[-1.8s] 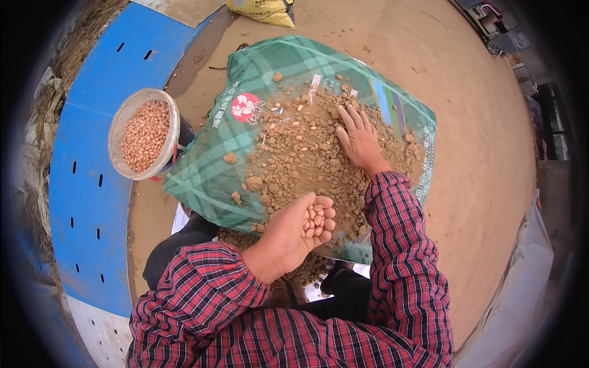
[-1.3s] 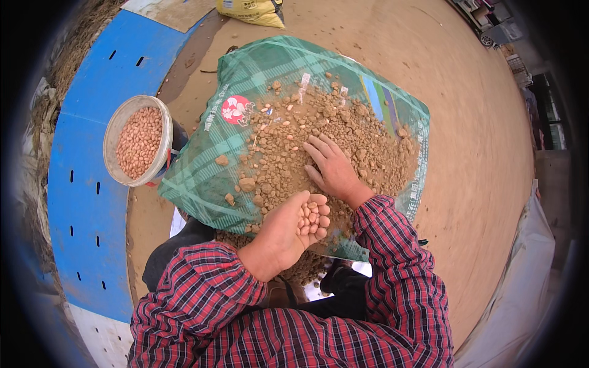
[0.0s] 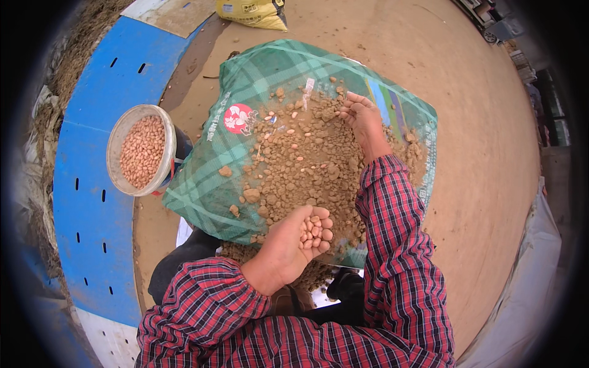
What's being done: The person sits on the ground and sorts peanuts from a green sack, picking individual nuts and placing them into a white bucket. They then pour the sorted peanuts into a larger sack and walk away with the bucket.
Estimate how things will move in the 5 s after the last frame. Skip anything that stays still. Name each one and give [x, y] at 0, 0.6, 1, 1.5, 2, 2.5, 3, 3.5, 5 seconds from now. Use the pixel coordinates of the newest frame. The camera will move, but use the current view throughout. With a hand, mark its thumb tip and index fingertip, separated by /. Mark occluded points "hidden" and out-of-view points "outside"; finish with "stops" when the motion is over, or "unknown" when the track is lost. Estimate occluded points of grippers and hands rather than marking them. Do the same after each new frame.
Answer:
handful of peanuts: [311, 232] [310, 231] [311, 232] [309, 230] [306, 224] [309, 229] [315, 235] [317, 240] [320, 242]
left hand: [309, 208]/[324, 215] [308, 208]/[323, 215] [309, 208]/[325, 215] [307, 205]/[324, 212] [303, 197]/[321, 201] [303, 202]/[322, 212] [310, 208]/[328, 219] [314, 211]/[331, 224] [321, 217]/[336, 229]
right hand: [351, 100]/[344, 100] [342, 112]/[344, 115] [328, 164]/[329, 161] [337, 149]/[331, 153] [328, 187]/[322, 184] [316, 178]/[320, 177] [304, 169]/[309, 166] [330, 145]/[330, 140] [328, 184]/[327, 179]

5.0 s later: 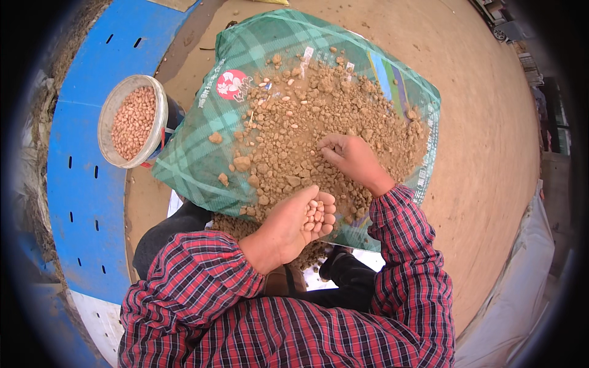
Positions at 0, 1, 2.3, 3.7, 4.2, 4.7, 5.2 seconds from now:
handful of peanuts: [313, 215] [291, 186] [292, 192] [173, 131] hidden hidden hidden
left hand: [314, 188]/[330, 202] [284, 161]/[306, 165] [286, 165]/[306, 171] [160, 117]/[170, 109] [153, 115]/[164, 111] [244, 152]/[259, 153] [254, 149]/[267, 152]
right hand: [324, 156]/[323, 151] [336, 120]/[309, 129] [319, 156]/[322, 153] [317, 128]/[318, 123] [303, 126]/[306, 125] [298, 127]/[302, 125] [304, 133]/[305, 128]

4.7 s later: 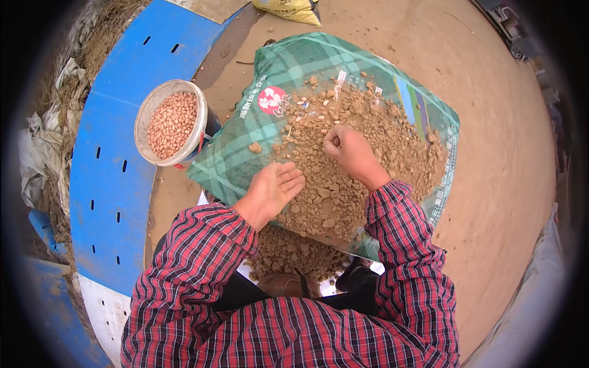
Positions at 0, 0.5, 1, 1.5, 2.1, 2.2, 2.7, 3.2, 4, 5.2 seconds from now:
small handful of peanuts: hidden hidden hidden hidden [298, 172] [299, 172] [294, 171] [307, 179] [311, 181] [326, 218]
left hand: [280, 163]/[293, 166] [290, 160]/[300, 165] [295, 155]/[303, 161] [295, 156]/[306, 157] [296, 153]/[305, 155] [297, 154]/[307, 155] [292, 151]/[302, 152] [307, 160]/[318, 164] [310, 161]/[320, 164] [329, 200]/[339, 204]
right hand: [330, 144]/[333, 142] [334, 151]/[336, 146] [324, 162]/[328, 157] [305, 124]/[303, 119] [310, 109]/[309, 103] [306, 104]/[303, 99] [304, 123]/[305, 116] [329, 105]/[335, 105] [329, 134]/[334, 132] [338, 124]/[345, 123]

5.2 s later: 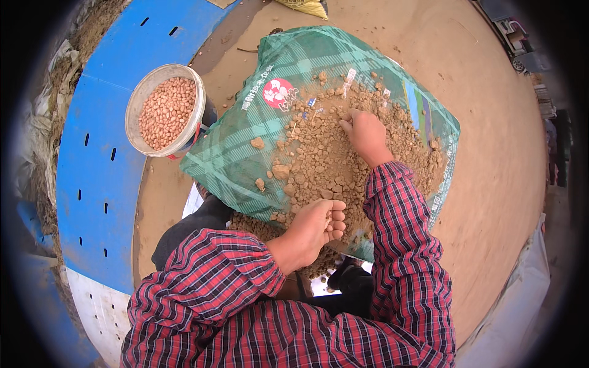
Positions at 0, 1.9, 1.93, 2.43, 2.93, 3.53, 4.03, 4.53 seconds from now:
small handful of peanuts: [329, 221] [292, 161] [292, 161] [296, 166] [307, 185] [197, 142] hidden hidden
left hand: [333, 203]/[343, 207] [290, 139]/[306, 139] [291, 139]/[306, 140] [297, 144]/[310, 146] [309, 163]/[322, 167] [178, 125]/[196, 118] [155, 116]/[159, 108] [199, 124]/[197, 118]
right hand: [342, 123]/[349, 122] [365, 209]/[371, 209] [365, 209]/[371, 209] [359, 208]/[367, 206] [350, 208]/[348, 198] [365, 209]/[362, 217] [364, 225]/[366, 228] [379, 221]/[379, 227]

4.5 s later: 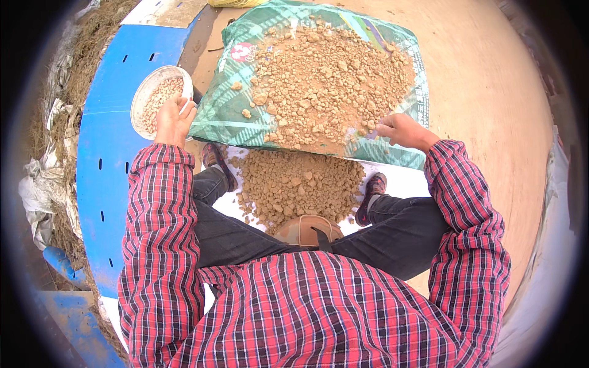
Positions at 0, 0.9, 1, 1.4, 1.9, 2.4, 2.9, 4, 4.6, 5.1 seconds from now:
green plaid woven sack: [315, 77] [315, 77] [306, 76] [300, 77] [303, 83] [300, 110] [334, 136] [270, 200] [342, 169] [369, 99]
pile of brown soil clods: [324, 83] [324, 83] [323, 85] [333, 102] [330, 134] [306, 173] [287, 183] stops
left hand: [179, 94]/[179, 94] [230, 111]/[216, 100] [230, 114]/[214, 105] [213, 134]/[211, 140] [228, 160]/[228, 164] [242, 211]/[228, 208] [264, 172]/[265, 169] [217, 235]/[190, 236] [266, 51]/[223, 61] [298, 0]/outside
right hand: [376, 127]/[381, 136] [369, 23]/[376, 21] [363, 21]/[370, 21] [387, 14]/[394, 17] [422, 60]/[423, 59] [428, 86]/[419, 80] [425, 129]/[405, 122] [530, 182]/[526, 180] [524, 131]/[520, 131] [515, 105]/[512, 108]

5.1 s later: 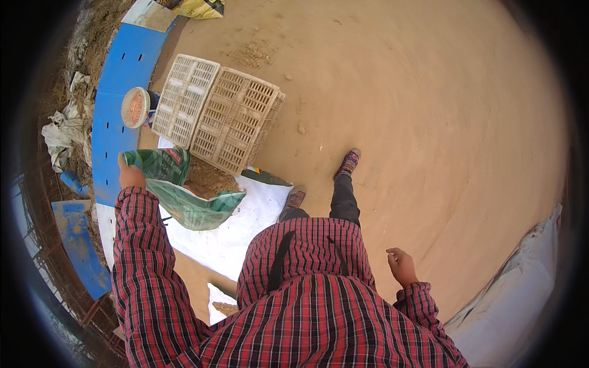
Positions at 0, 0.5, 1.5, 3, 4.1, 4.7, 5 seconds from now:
green plaid woven sack: [182, 195] [225, 128] [242, 122] stops
left hand: [129, 165]/[119, 151] [252, 148]/[233, 143] [312, 87]/[311, 91] [327, 73]/[325, 76] [296, 172]/[290, 179] [295, 180]/[294, 180] [307, 155]/[304, 155]
right hand: [392, 256]/[391, 252] [458, 193]/[456, 191] [323, 7]/[328, 5] [311, 73]/[308, 80] [310, 93]/[311, 97] [323, 76]/[323, 78] [315, 83]/[311, 86]

